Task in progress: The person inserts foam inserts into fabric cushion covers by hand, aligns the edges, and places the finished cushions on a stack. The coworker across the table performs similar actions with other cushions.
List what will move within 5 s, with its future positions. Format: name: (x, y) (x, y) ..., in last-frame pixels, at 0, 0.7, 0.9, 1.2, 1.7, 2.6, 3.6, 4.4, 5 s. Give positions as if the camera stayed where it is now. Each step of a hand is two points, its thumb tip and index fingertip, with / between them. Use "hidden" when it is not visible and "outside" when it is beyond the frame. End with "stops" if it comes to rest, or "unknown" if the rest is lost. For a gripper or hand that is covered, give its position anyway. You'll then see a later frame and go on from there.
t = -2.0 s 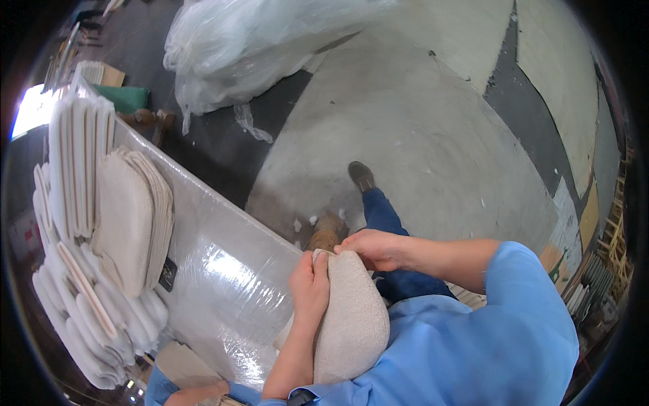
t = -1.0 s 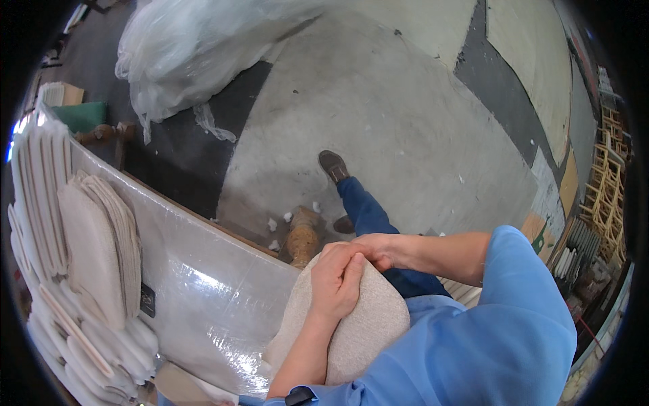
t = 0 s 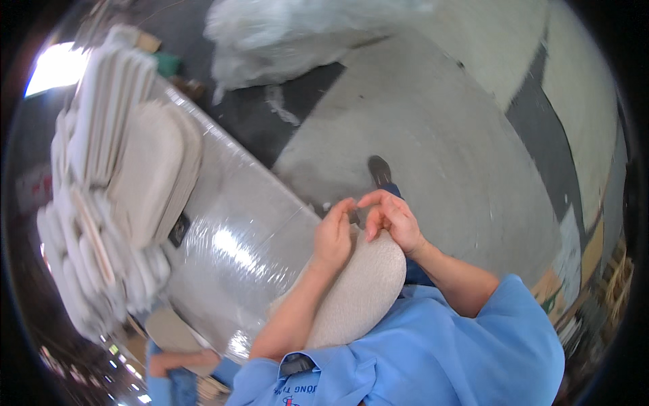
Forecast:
beige fabric cushion with foam insert: (355, 289) (312, 297) (301, 315) (285, 290) (249, 314) (333, 291) (348, 280) (384, 279) (391, 282)
left hand: (345, 216)/(349, 205) (258, 333)/(265, 322) (230, 362)/(229, 347) (285, 332)/(285, 321) (223, 323)/(220, 285) (330, 222)/(323, 217) (357, 213)/(354, 223) (382, 208)/(376, 214) (375, 210)/(372, 216)
right hand: (387, 194)/(362, 205) (340, 231)/(337, 224) (335, 303)/(291, 277) (316, 282)/(289, 256) (320, 358)/(289, 329) (355, 253)/(356, 249) (366, 220)/(353, 229) (391, 200)/(372, 215) (372, 212)/(366, 220)

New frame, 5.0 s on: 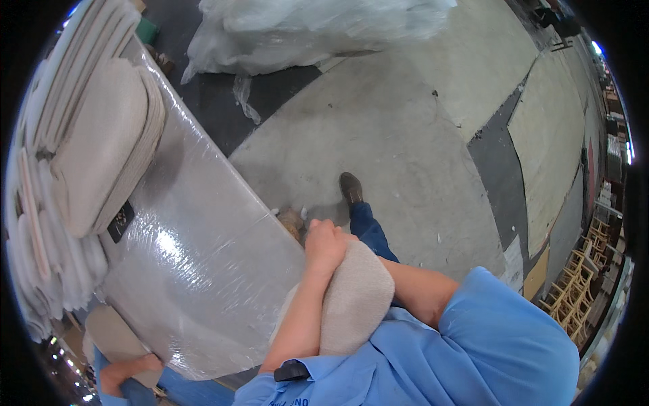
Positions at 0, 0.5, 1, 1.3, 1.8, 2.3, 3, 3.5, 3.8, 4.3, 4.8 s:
beige fabric cushion with foam insert: (351, 299) (353, 299) (332, 304) (307, 319) (309, 317) (298, 315) (243, 353) (269, 297) (308, 272) (312, 265) (331, 264)
left hand: (339, 225)/(334, 232) (337, 224)/(332, 228) (301, 285)/(298, 281) (261, 304)/(263, 300) (258, 300)/(259, 304) (258, 323)/(259, 327) (239, 314)/(259, 304) (260, 288)/(278, 278) (288, 266)/(270, 263) (289, 243)/(280, 245) (296, 239)/(292, 248)
right hand: (333, 226)/(326, 234) (333, 231)/(325, 238) (314, 247)/(331, 238) (273, 289)/(280, 270) (251, 279)/(262, 264) (249, 272)/(254, 256) (169, 385)/(164, 339) (285, 290)/(279, 278) (326, 258)/(319, 254) (354, 215)/(331, 218) (330, 217)/(312, 224)

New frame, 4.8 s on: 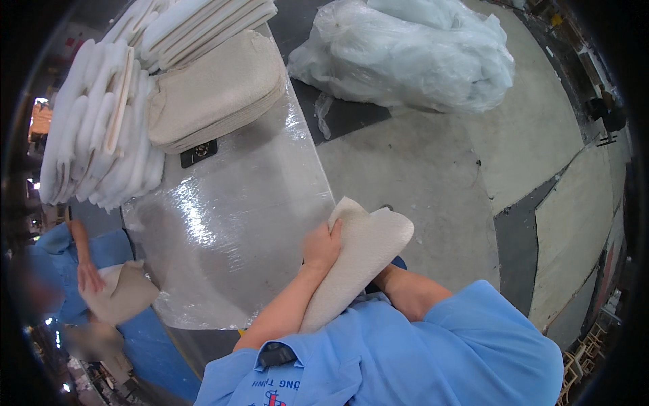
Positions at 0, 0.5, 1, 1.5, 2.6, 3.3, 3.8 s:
beige fabric cushion with foam insert: (355, 259) (343, 253) (340, 232) (354, 234) (358, 215) (335, 209) (362, 205)
left hand: (341, 220)/(332, 230) (331, 240)/(323, 244) (312, 219)/(311, 224) (319, 220)/(319, 227) (323, 228)/(326, 233) (305, 218)/(313, 220) (321, 227)/(327, 236)
right hand: (366, 224)/(349, 226) (370, 215)/(357, 213) (369, 202)/(360, 206) (362, 205)/(351, 208) (360, 204)/(351, 210) (351, 211)/(349, 213) (354, 211)/(354, 215)

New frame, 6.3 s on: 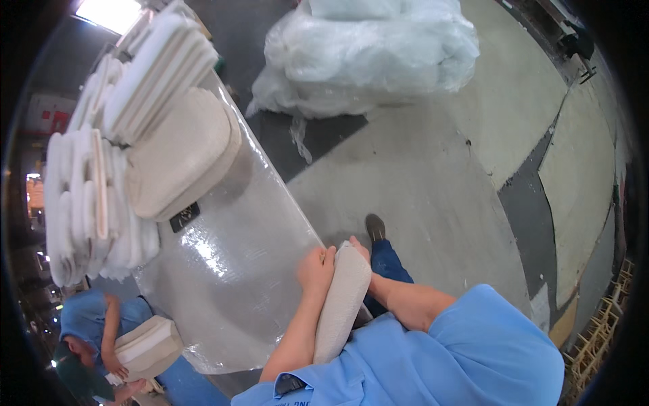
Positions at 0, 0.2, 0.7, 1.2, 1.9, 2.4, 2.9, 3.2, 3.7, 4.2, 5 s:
beige fabric cushion with foam insert: (342, 301) (320, 304) (277, 401) outside (259, 400) (262, 380) (266, 299) (267, 291) (270, 290) (268, 280) (264, 280)
left hand: (333, 246)/(326, 255) (297, 247)/(309, 249) (235, 398)/(216, 387) outside/(209, 405) (192, 389)/(200, 381) (229, 391)/(199, 371) (220, 298)/(233, 270) (247, 286)/(219, 268) (218, 254)/(186, 242) (220, 252)/(191, 239) (214, 255)/(182, 245)
right hand: (350, 233)/(342, 247) (328, 221)/(315, 236) (208, 341)/(212, 334) (220, 397)/(218, 385) (197, 359)/(205, 362) (235, 362)/(213, 334) (226, 275)/(238, 267) (211, 252)/(218, 241) (186, 252)/(188, 249) (152, 217)/(154, 220) (175, 224)/(178, 223)

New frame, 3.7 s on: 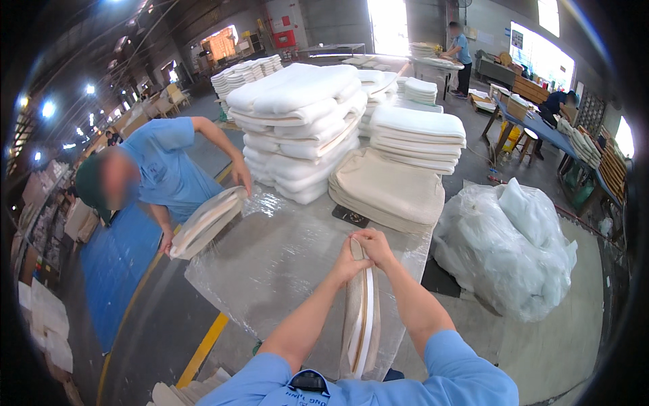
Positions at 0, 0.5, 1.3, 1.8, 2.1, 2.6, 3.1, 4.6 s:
beige fabric cushion with foam insert: (360, 310) (360, 305) (360, 302) (362, 310) (372, 322) (365, 308) (366, 301) (357, 293)
left hand: (371, 260)/(358, 232) (366, 261)/(351, 234) (362, 258)/(346, 229) (364, 258)/(358, 239) (351, 276)/(352, 266) (265, 356)/(268, 356) (274, 341)/(279, 342) (341, 234)/(348, 232)
right hand: (353, 236)/(352, 236) (385, 203)/(379, 204) (366, 218)/(366, 220) (367, 233)/(357, 236) (371, 238)/(363, 236) (357, 246)/(356, 244) (382, 241)/(378, 241) (353, 229)/(347, 236)

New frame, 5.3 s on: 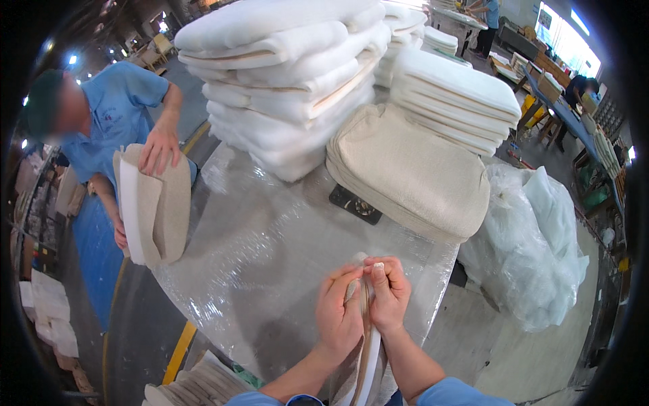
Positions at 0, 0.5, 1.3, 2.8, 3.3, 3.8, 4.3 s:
beige fabric cushion with foam insert: (363, 340) (368, 340) (364, 336) (361, 313) (363, 321) (362, 316) (375, 316)
left hand: (354, 284)/(359, 273) (361, 277)/(357, 273) (450, 272)/(442, 273) (357, 247)/(373, 269) (373, 263)/(382, 276) (334, 231)/(355, 223) (353, 233)/(359, 217)
right hand: (372, 269)/(364, 271) (368, 271)/(357, 261) (372, 290)/(365, 288) (364, 322)/(368, 326) (385, 313)/(372, 318) (389, 282)/(375, 285) (395, 219)/(363, 208)

